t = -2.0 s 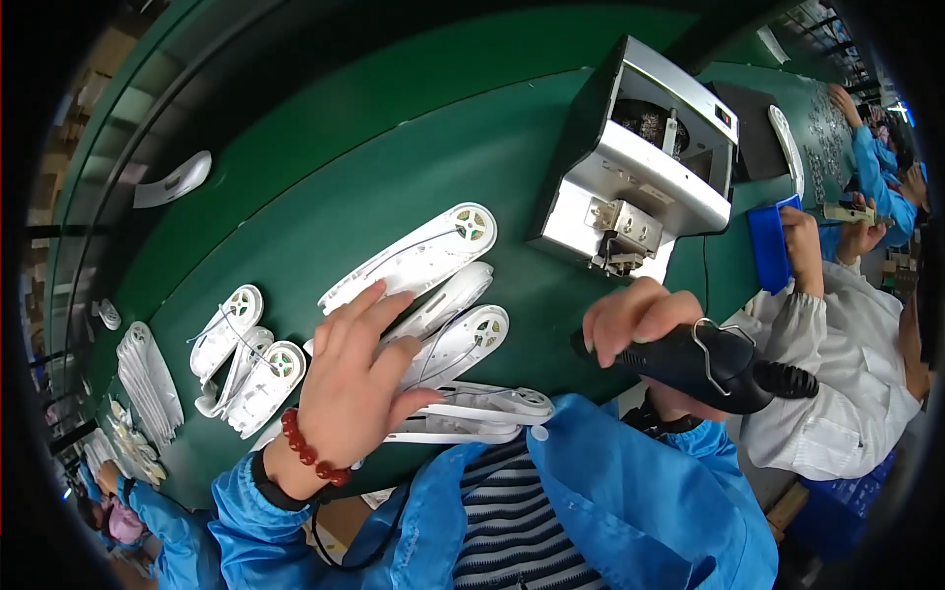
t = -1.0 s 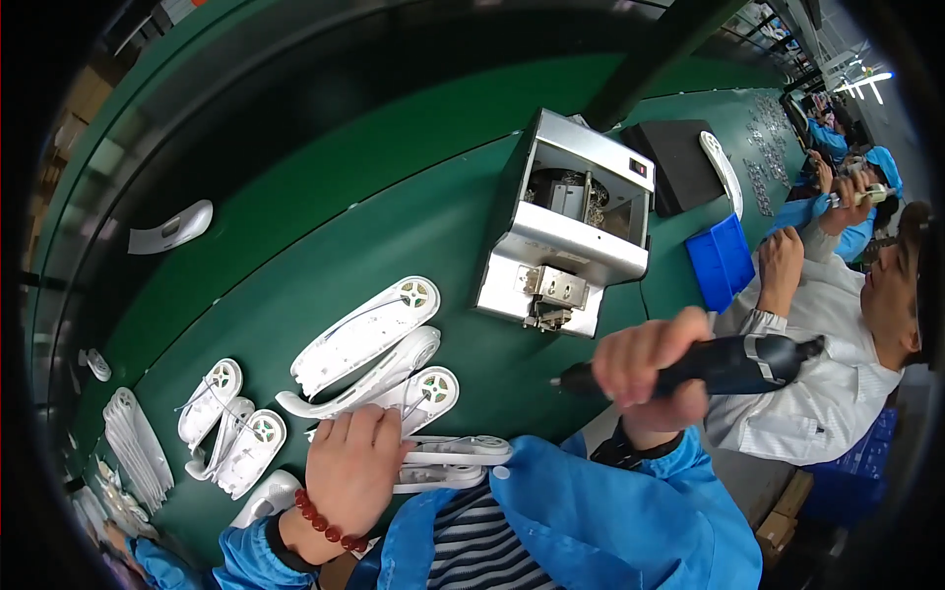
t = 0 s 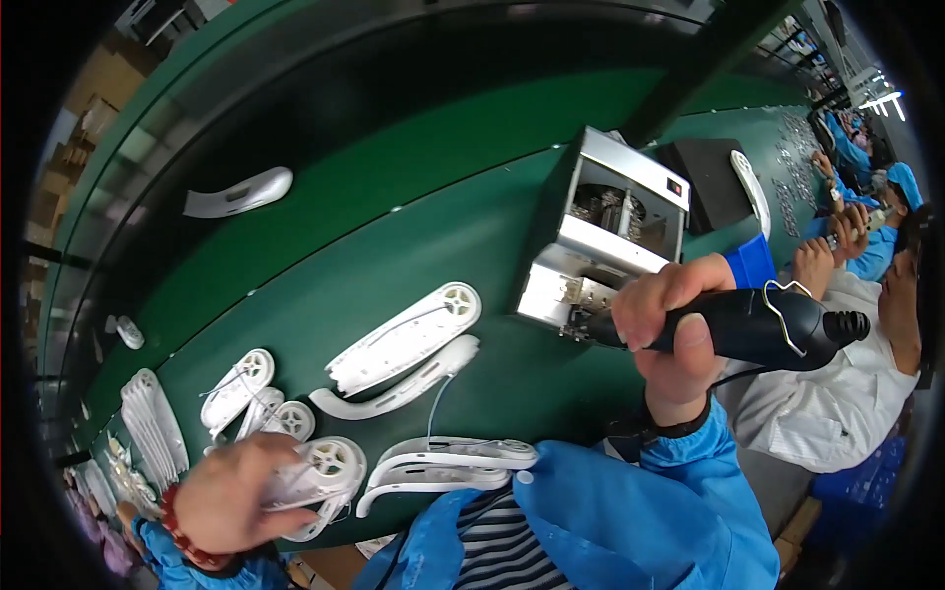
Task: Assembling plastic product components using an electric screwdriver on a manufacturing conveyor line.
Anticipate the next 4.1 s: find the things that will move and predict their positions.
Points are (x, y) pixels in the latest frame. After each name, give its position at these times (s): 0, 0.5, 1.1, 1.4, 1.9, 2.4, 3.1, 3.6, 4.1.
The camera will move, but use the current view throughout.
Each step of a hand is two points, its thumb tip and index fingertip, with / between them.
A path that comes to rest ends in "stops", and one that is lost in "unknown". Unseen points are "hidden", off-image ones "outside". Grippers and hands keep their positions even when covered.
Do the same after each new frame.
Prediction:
black electric screwdriver: (734, 327) (711, 363) (683, 375) (687, 382) (637, 310) (703, 366) (590, 287) (549, 297) (546, 287)
white curved plastic housing with wire: (298, 475) (321, 225) (338, 197) (317, 195) (285, 175) (389, 152) (504, 110) stops
white curved plastic housing with wire: (405, 338) (405, 338) (405, 338) (405, 338) (392, 348) (356, 360) (365, 342) (370, 367) (372, 362)
left hand: (310, 521)/(291, 461) (377, 230)/(362, 176) (352, 228)/(343, 183) (353, 218)/(335, 175) (417, 348)/(401, 307) (391, 163)/(376, 159) (427, 356)/(404, 319) (421, 378)/(405, 363) (420, 376)/(405, 363)
right hand: (686, 329)/(680, 295) (664, 378)/(654, 333) (664, 425)/(639, 344) (669, 420)/(635, 347) (623, 330)/(580, 259) (673, 384)/(646, 320) (533, 290)/(529, 246) (491, 308)/(500, 275) (484, 298)/(494, 273)

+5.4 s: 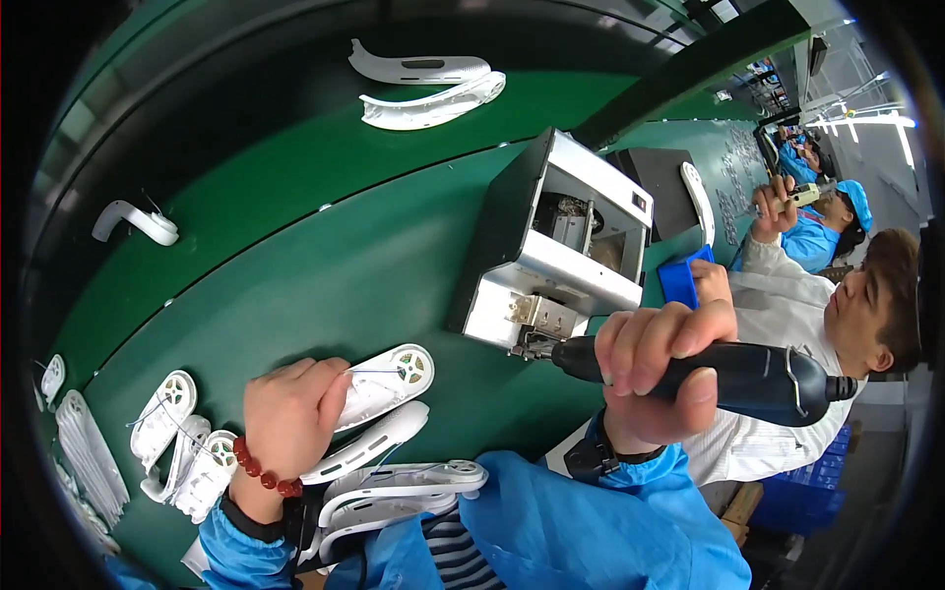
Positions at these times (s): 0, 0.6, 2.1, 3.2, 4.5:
black electric screwdriver: (712, 375) (703, 361) (472, 368) (456, 352) (684, 341)
white curved plastic housing with wire: (362, 389) (373, 387) (297, 411) (297, 409) (360, 385)
right hand: (714, 398)/(692, 337) (693, 368)/(670, 321) (417, 388)/(422, 333) (430, 373)/(420, 328) (703, 341)/(669, 307)

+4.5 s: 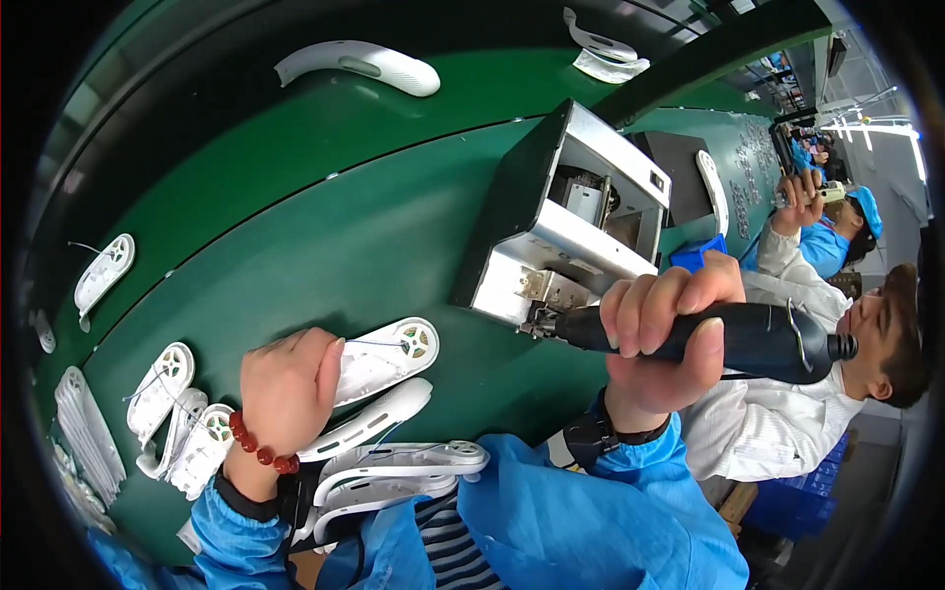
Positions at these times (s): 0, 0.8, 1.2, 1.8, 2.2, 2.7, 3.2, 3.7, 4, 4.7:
black electric screwdriver: (706, 336) (559, 393) (551, 397) (657, 441) (722, 400) (719, 382) (716, 385) (661, 424) (538, 399) (543, 412)
white curved plastic housing with wire: (363, 364) (334, 379) (335, 380) (291, 222) (327, 122) stops
white curved plastic housing with wire: (103, 273) (103, 273) (103, 273) (103, 273) (151, 211) (217, 271) (339, 327) (356, 377) (347, 378) (349, 375)
left hand: (335, 346)/(324, 356) (342, 347)/(331, 356) (344, 348)/(331, 356) (319, 211)/(284, 208) (219, 185)/(208, 139) (219, 310)/(180, 279) (322, 343)/(307, 325) (364, 380)/(329, 364) stops
right hand: (725, 338)/(692, 299) (542, 427)/(524, 360) (497, 431)/(497, 369) (683, 520)/(684, 439) (740, 427)/(727, 368) (714, 392)/(695, 341) (707, 394)/(692, 337) (656, 466)/(652, 381) (487, 425)/(487, 352) (424, 424)/(446, 370)

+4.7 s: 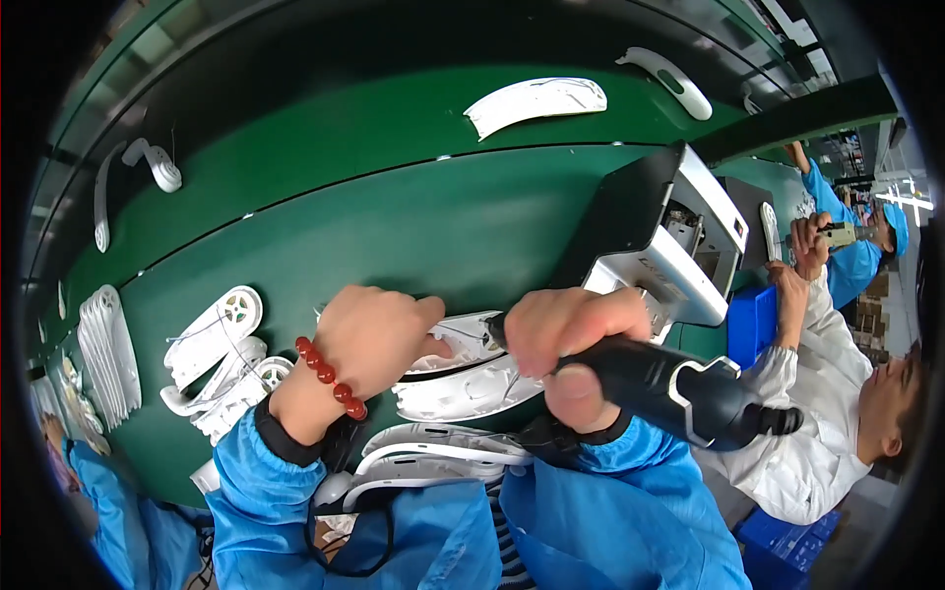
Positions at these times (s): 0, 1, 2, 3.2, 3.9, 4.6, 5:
black electric screwdriver: (650, 383) (763, 373) (640, 365) (765, 365) (748, 415) (759, 397) (742, 398)
left hand: (444, 352)/(413, 330) (410, 346)/(390, 320) (425, 339)/(405, 318) stops
right hand: (544, 385)/(569, 339) (773, 386)/(759, 340) (601, 388)/(593, 334) (788, 371)/(761, 333) (719, 444)/(735, 386) (757, 418)/(745, 367) (765, 442)/(750, 376)

